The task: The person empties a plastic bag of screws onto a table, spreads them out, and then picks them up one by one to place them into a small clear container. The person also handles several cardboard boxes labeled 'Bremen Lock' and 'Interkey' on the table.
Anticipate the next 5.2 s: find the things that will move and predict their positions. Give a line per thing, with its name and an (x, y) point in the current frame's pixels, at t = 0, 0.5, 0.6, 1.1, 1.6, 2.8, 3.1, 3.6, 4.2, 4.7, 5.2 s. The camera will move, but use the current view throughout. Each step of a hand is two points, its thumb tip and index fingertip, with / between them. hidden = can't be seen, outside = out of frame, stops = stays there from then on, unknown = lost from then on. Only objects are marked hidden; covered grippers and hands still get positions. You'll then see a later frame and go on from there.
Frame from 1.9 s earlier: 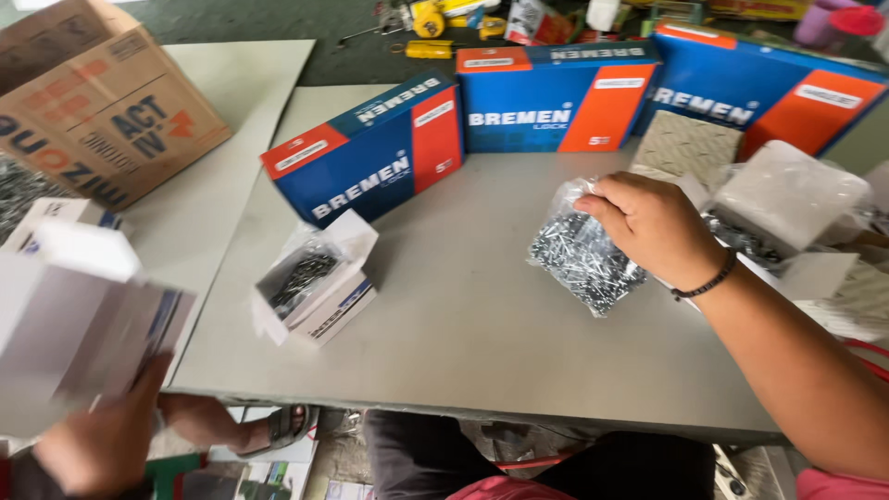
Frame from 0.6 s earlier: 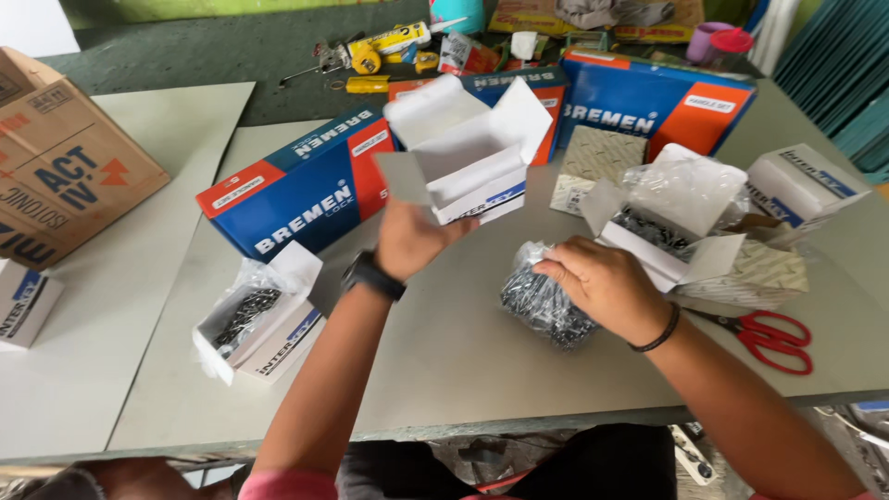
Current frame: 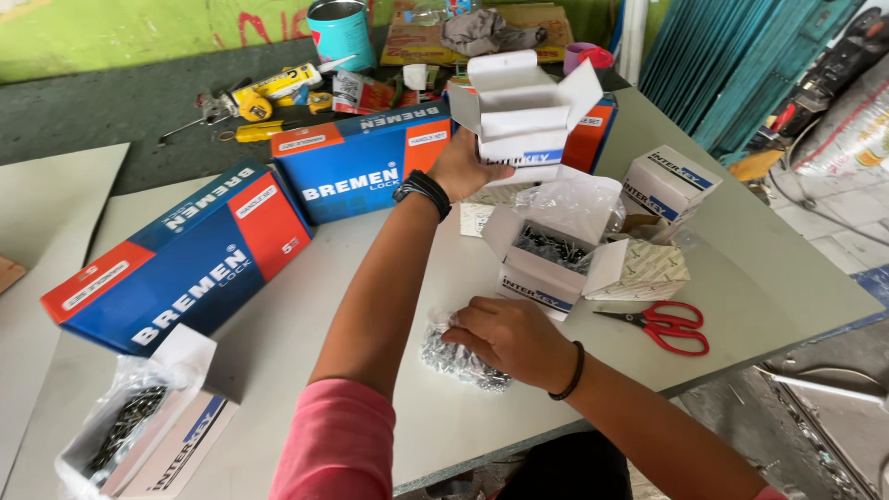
clear plastic bag of rivets: (458, 354) (461, 350) (458, 339) (350, 290) (383, 273) (415, 282) (403, 267) (396, 265) (395, 268) (377, 263) (399, 272)
open white Interkey box: (522, 125) (508, 155) stops
left hand: (520, 176)/(496, 120) (473, 207)/(435, 180) (413, 240)/(412, 234) (280, 255)/(308, 266) (386, 224)/(363, 225) (459, 234)/(439, 196) (300, 240)/(263, 207) (346, 256)/(355, 253) (409, 286)/(371, 242) (413, 294)/(367, 252) (422, 308)/(377, 248)
right hand: (445, 332)/(460, 330) (443, 330)/(460, 327) (439, 310)/(452, 310) (361, 227)/(365, 231) (414, 254)/(419, 246) (447, 240)/(445, 214) (445, 225)/(433, 226) (419, 221)/(431, 184) (363, 231)/(354, 232) (344, 228)/(341, 226) (367, 248)/(399, 254)

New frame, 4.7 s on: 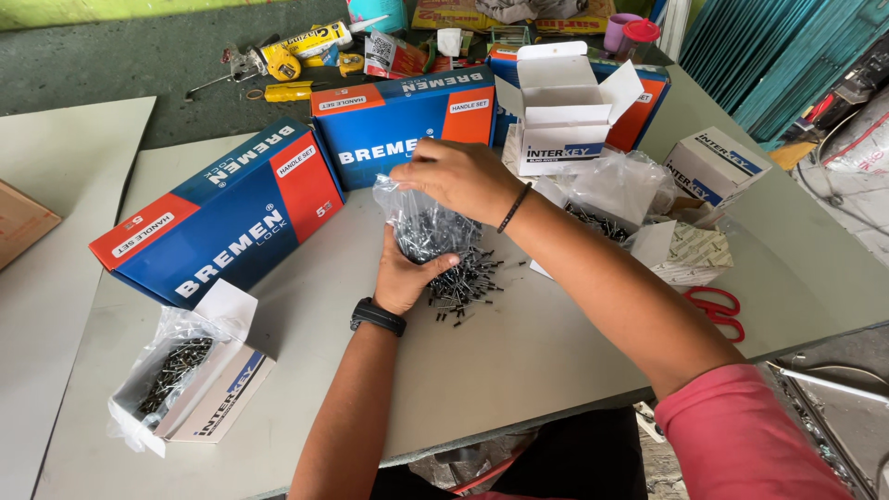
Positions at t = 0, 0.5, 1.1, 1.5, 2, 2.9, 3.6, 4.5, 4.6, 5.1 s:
clear plastic bag of rivets: (428, 225) (444, 239) (436, 226) (500, 116) outside (836, 225) stops
open white Interkey box: (604, 229) (604, 229) (604, 229) (604, 229) (604, 229) (604, 229) (604, 229) (600, 243) (603, 246) (632, 269)
clear plastic bag of rivets: (608, 208) (608, 208) (608, 208) (608, 208) (608, 208) (608, 208) (595, 212) (582, 239) (589, 233) (638, 242)
pile of black and silver rivets: (463, 282) (463, 282) (469, 281) (466, 261) (479, 260) (466, 251) stops
left hand: (457, 260)/(410, 216) (466, 274)/(423, 212) (471, 274)/(433, 215) (458, 247)/(425, 216) (479, 263)/(441, 209) (466, 278)/(456, 222) (476, 302)/(458, 232) (584, 268)/(484, 209) (597, 274)/(513, 207) (607, 327)/(582, 241)
right hand: (404, 186)/(399, 185) (418, 210)/(444, 219) (417, 170)/(443, 187) (517, 67)/(499, 57) outside (654, 210)/(707, 139) (609, 195)/(596, 189) (578, 229)/(568, 216) (592, 227)/(577, 221) (636, 212)/(618, 189)

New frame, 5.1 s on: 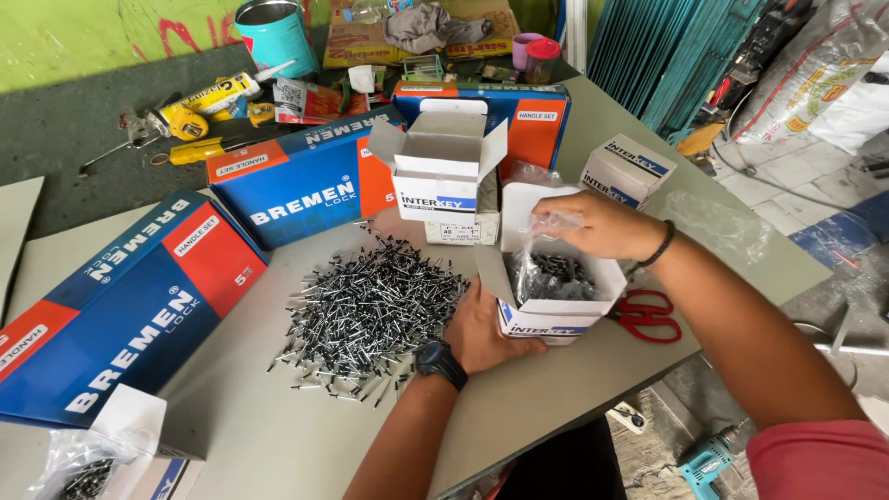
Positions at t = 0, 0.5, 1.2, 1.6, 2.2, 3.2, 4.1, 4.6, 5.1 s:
open white Interkey box: (550, 292) (542, 287) (532, 275) (398, 284) (273, 298) (504, 204) (599, 169) (563, 200) (542, 198)
clear plastic bag of rivets: (551, 264) (547, 249) (606, 162) (587, 246) (419, 366) (440, 376) (440, 376) (440, 376) (421, 352)
small cream patterned box: (609, 265) (609, 265) (609, 265) (609, 265) (609, 265) (546, 268) (547, 260) stops
left hand: (540, 352)/(504, 266) (544, 346)/(502, 262) (533, 337)/(491, 254) (405, 355)/(391, 305) (348, 376)/(308, 318) (512, 280)/(439, 191) (553, 264)/(466, 141) (426, 358)/(356, 285) (435, 428)/(382, 312)
right hand: (546, 233)/(527, 212) (555, 181)/(538, 168) (688, 13)/(703, 52) (638, 142)/(631, 133) (430, 299)/(412, 266) (526, 274)/(567, 225) (593, 218)/(636, 139) (559, 251)/(595, 189) (459, 449)/(456, 341)

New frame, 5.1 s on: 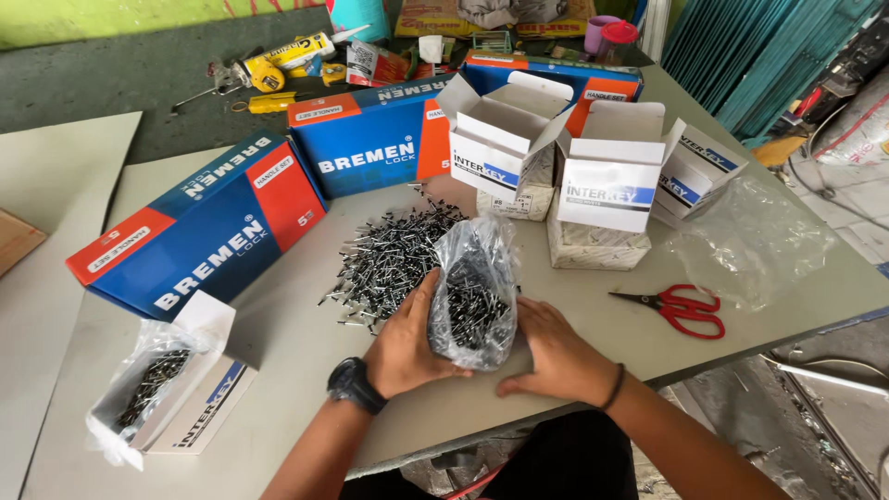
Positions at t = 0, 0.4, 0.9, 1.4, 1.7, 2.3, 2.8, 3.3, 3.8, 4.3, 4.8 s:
open white Interkey box: (611, 174) (611, 174) (620, 171) (680, 152) (698, 135) (641, 175) (575, 182) stops
clear plastic bag of rivets: (474, 299) (479, 306) (468, 301) (464, 294) (464, 294) (464, 294) (464, 294) (462, 291) (452, 249) (429, 243) (404, 238)
left hand: (472, 378)/(436, 265) (480, 372)/(435, 277) (476, 359)/(423, 274) (607, 452)/(571, 374) (646, 236)/(606, 187) (598, 249)/(549, 199) (660, 402)/(637, 328) (466, 358)/(408, 292) (482, 262)/(491, 265) (419, 252)/(475, 236) (320, 229)/(317, 200)
right hand: (491, 402)/(500, 305) (557, 329)/(565, 260) (636, 190)/(654, 164) (689, 184)/(716, 173) (697, 167)/(738, 152) (642, 210)/(665, 191) (623, 232)/(689, 185) (467, 375)/(470, 286) (445, 260)/(462, 207) (416, 268)/(445, 207) (389, 215)/(405, 196)

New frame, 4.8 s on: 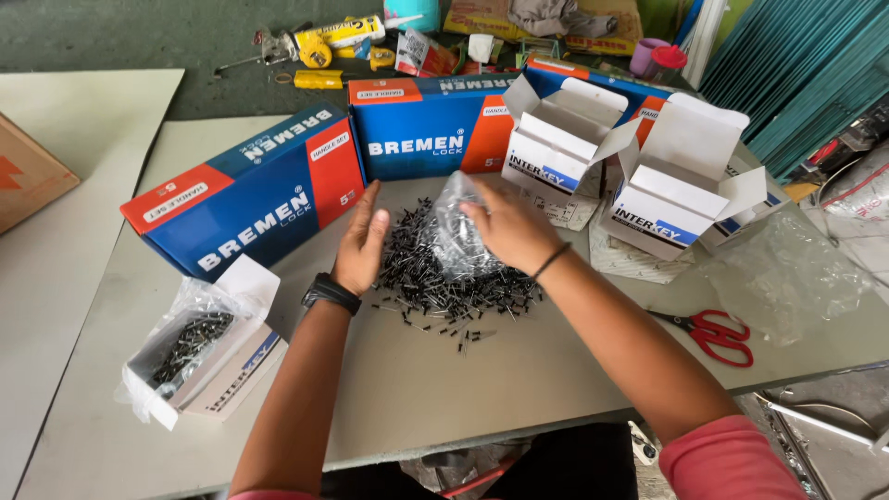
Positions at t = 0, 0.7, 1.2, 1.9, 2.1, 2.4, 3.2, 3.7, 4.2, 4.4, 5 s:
clear plastic bag of rivets: (465, 229) (454, 199) (461, 186) (491, 125) (497, 129) (500, 138) (508, 142) (563, 114) outside (831, 230) (878, 220)
pile of black and silver rivets: (451, 271) (466, 274) (471, 274) (472, 262) (472, 265) (464, 263) (481, 269) (478, 259) (477, 254) (482, 259) (496, 252)
left hand: (383, 209)/(378, 181) (415, 218)/(418, 190) (430, 237)/(419, 194) (474, 260)/(444, 193) (502, 257)/(464, 191) (549, 260)/(506, 206) (521, 240)/(468, 204) (520, 251)/(489, 207) (520, 252)/(486, 208) (523, 255)/(490, 214) (658, 257)/(665, 188)
right hand: (460, 204)/(470, 187) (446, 146)/(454, 143) (444, 168)/(454, 139) (488, 76)/(494, 63) (493, 79)/(498, 48) (494, 86)/(500, 73) (496, 109)/(498, 78) (550, 84)/(539, 61) outside (741, 287)/(753, 260) (786, 257)/(792, 251)

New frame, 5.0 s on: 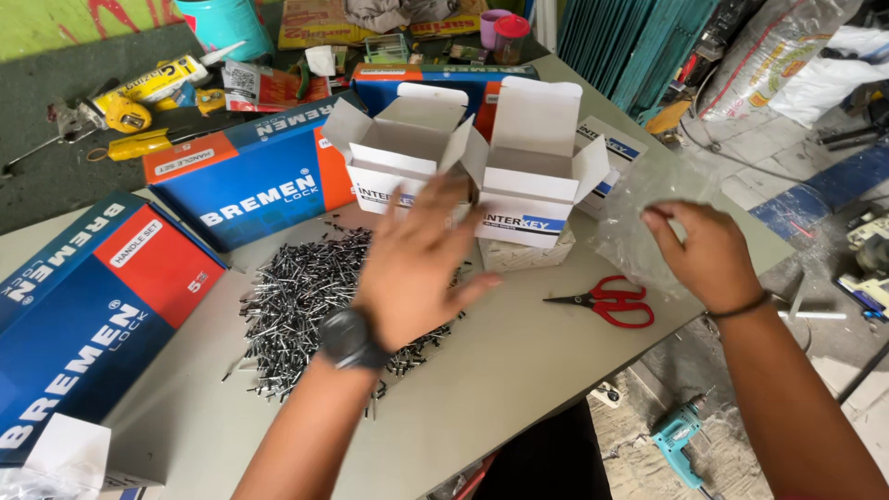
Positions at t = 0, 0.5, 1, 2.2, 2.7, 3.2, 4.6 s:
open white Interkey box: (531, 183) (563, 134) (387, 134) (499, 127) (553, 176) (543, 180) (543, 180)
bunch of clear zip bags with red seals: hidden hidden (492, 165) (598, 98) (722, 42) (343, 194) (146, 418)
left hand: (506, 277)/(488, 204) (552, 162)/(560, 162) (393, 200)/(406, 121) (483, 180)/(508, 116) (534, 208)/(554, 163) (249, 333)/(235, 291) (554, 257)/(542, 195)
right hand: (643, 218)/(648, 209) (571, 161)/(563, 139) (487, 185)/(517, 180) (578, 105)/(583, 101) (748, 113)/(744, 47) (374, 196)/(366, 177) (601, 171)/(595, 155)

